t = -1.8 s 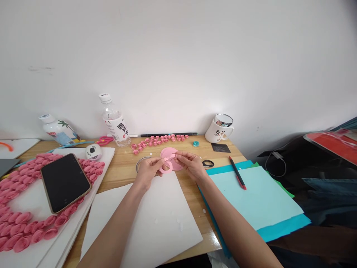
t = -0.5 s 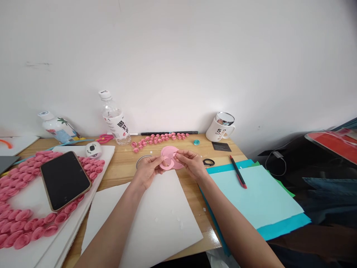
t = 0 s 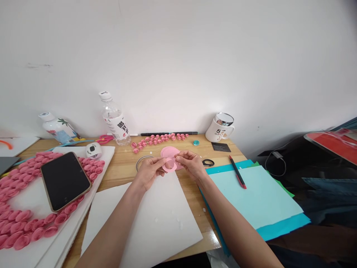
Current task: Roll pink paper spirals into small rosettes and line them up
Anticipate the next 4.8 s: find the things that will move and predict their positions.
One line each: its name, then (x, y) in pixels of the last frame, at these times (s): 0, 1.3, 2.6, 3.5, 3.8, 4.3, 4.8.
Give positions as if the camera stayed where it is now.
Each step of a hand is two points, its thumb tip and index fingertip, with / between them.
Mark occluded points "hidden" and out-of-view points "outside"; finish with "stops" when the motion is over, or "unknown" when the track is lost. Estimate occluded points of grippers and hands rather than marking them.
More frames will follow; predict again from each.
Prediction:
left hand: (173, 158)/(174, 163) (176, 161)/(179, 164) (178, 162)/(179, 164) (179, 164)/(179, 162) (178, 162)/(178, 161) stops
right hand: (181, 157)/(183, 157) (179, 158)/(181, 158) (178, 161)/(180, 158) (178, 161)/(179, 159) (179, 158)/(177, 158) (177, 162)/(179, 160) (173, 167)/(177, 162)

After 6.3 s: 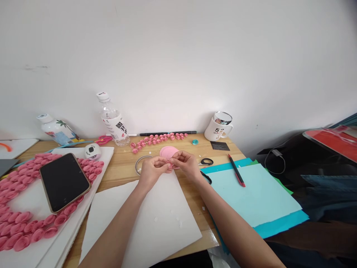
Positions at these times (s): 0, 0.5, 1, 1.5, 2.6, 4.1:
left hand: (178, 163)/(174, 161) (177, 163)/(175, 162) (173, 164)/(175, 163) (172, 165)/(175, 165) (169, 163)/(173, 159) (170, 160)/(172, 156)
right hand: (176, 159)/(178, 158) (175, 161)/(177, 158) (175, 164)/(173, 163) (175, 163)/(171, 163) (172, 162)/(173, 163) (173, 161)/(175, 163)

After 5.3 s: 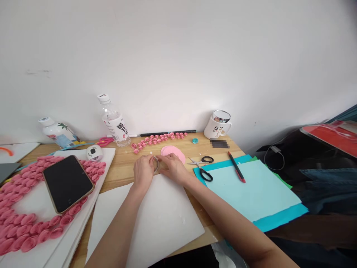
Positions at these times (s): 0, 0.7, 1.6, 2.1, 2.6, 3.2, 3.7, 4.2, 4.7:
pink paper spiral: hidden (149, 152) (146, 146) (147, 146) (145, 147) (143, 149) (144, 151) (142, 149) (137, 146)
left hand: (158, 158)/(162, 160) (156, 151)/(157, 147) (153, 151)/(153, 144) (152, 151)/(152, 144) unknown
right hand: (166, 170)/(159, 156) (161, 165)/(160, 150) (165, 186)/(159, 184) (168, 162)/(167, 167) (157, 174)/(160, 173) (160, 179)/(159, 180) (157, 179)/(157, 181) (160, 185)/(160, 186) (209, 171)/(207, 167)

